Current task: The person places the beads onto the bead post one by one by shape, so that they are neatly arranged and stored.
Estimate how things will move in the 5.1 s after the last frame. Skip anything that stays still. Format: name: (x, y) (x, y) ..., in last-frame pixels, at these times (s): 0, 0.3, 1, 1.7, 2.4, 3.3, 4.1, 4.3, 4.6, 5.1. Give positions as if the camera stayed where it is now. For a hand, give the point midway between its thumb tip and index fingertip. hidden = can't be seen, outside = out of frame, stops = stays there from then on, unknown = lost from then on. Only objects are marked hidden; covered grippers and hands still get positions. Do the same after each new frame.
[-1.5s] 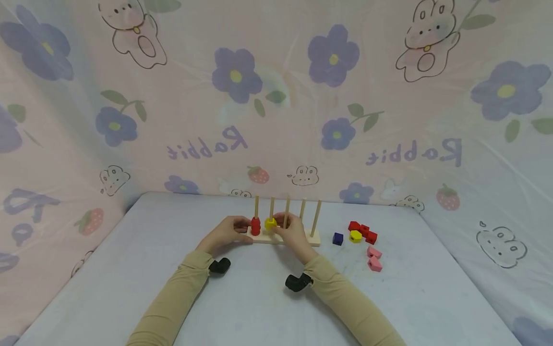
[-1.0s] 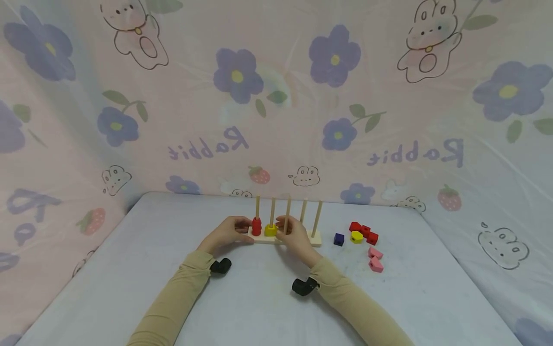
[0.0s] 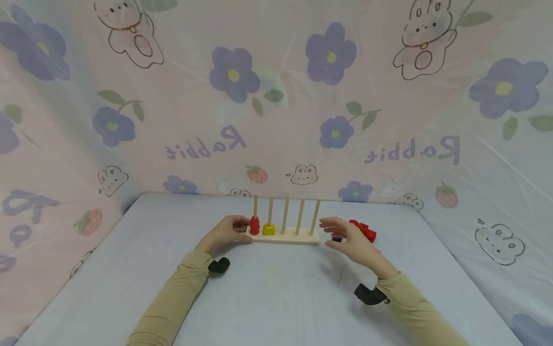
yellow hexagonal bead: (355, 234) (355, 234) (355, 235) (354, 237) (355, 239) (337, 198) (292, 187) (285, 186) (277, 187) (271, 192)
right hand: (325, 233) (345, 227) (357, 232) (357, 234) (357, 242) (341, 199) (296, 187) (289, 188) (279, 188) (273, 191)

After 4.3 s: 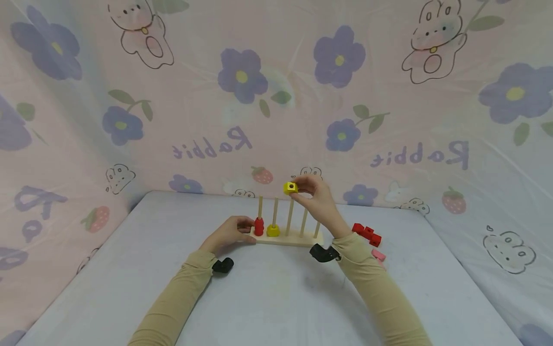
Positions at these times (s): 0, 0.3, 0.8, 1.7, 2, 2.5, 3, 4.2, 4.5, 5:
yellow hexagonal bead: (290, 187) (282, 188) (276, 193) (276, 205) (274, 218) (274, 223) stops
right hand: (294, 189) (284, 189) (278, 192) (279, 205) (278, 216) (279, 223) (287, 223) (348, 230) (354, 227) (359, 226)

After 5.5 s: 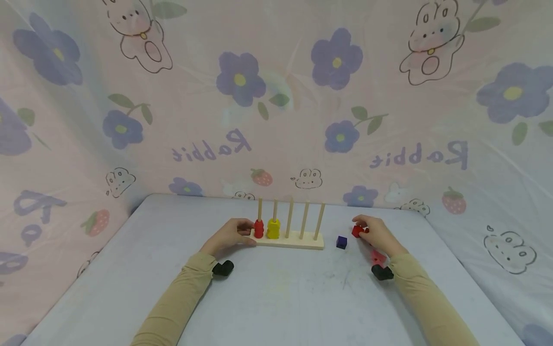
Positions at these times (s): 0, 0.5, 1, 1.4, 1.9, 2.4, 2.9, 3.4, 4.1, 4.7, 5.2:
red hexagonal bead: (357, 231) (352, 232) (351, 235) (352, 229) (344, 196) (306, 185) (279, 191) (276, 194) (276, 203) (275, 214) (274, 217)
right hand: (360, 228) (353, 232) (352, 234) (354, 230) (346, 197) (308, 186) (281, 191) (277, 194) (278, 203) (278, 212) (279, 215)

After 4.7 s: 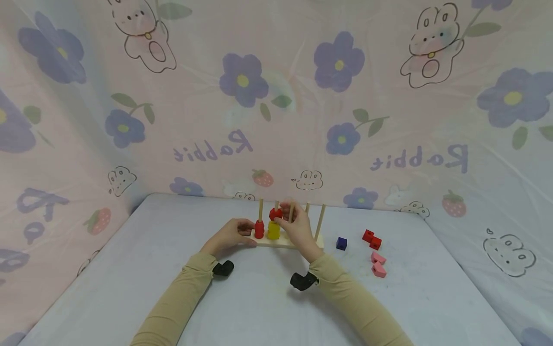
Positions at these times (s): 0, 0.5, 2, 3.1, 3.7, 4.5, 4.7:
right hand: (279, 213) (280, 216) (336, 224) (348, 241) (345, 245) (343, 246) (344, 237)

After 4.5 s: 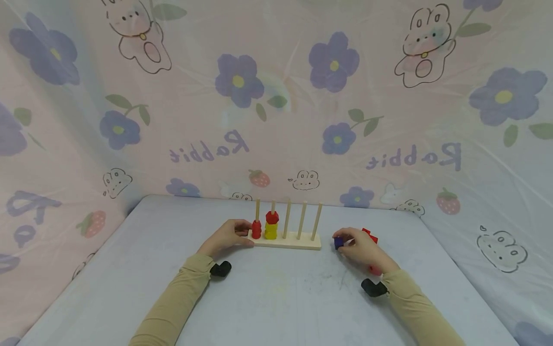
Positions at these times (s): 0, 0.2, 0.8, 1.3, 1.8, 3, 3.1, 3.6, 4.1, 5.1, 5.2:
dark purple cube bead: (339, 243) (341, 233) (335, 212) (320, 195) (297, 195) (289, 207) (288, 209) (286, 225) (284, 235) stops
right hand: (340, 245) (341, 236) (338, 214) (323, 195) (300, 195) (293, 207) (293, 211) (290, 225) (291, 232) (326, 239) (336, 237)

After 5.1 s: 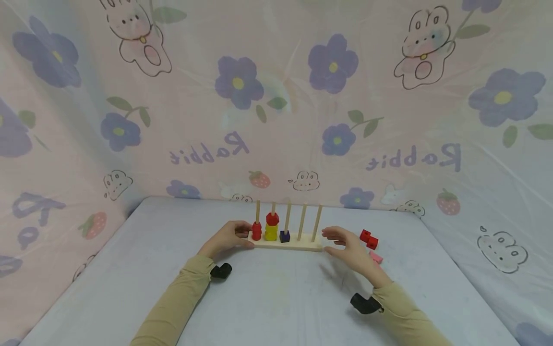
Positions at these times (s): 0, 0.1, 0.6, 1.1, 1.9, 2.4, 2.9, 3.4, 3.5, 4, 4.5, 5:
red cube bead: (372, 242) (372, 242) (372, 242) (372, 242) (368, 246) (362, 230) (336, 195) (302, 193) (299, 195) (292, 198) (289, 200) (289, 211)
right hand: (326, 241) (336, 238) (373, 239) (376, 240) (371, 246) (364, 231) (341, 197) (307, 194) (303, 195) (295, 199) (294, 201) (292, 213)

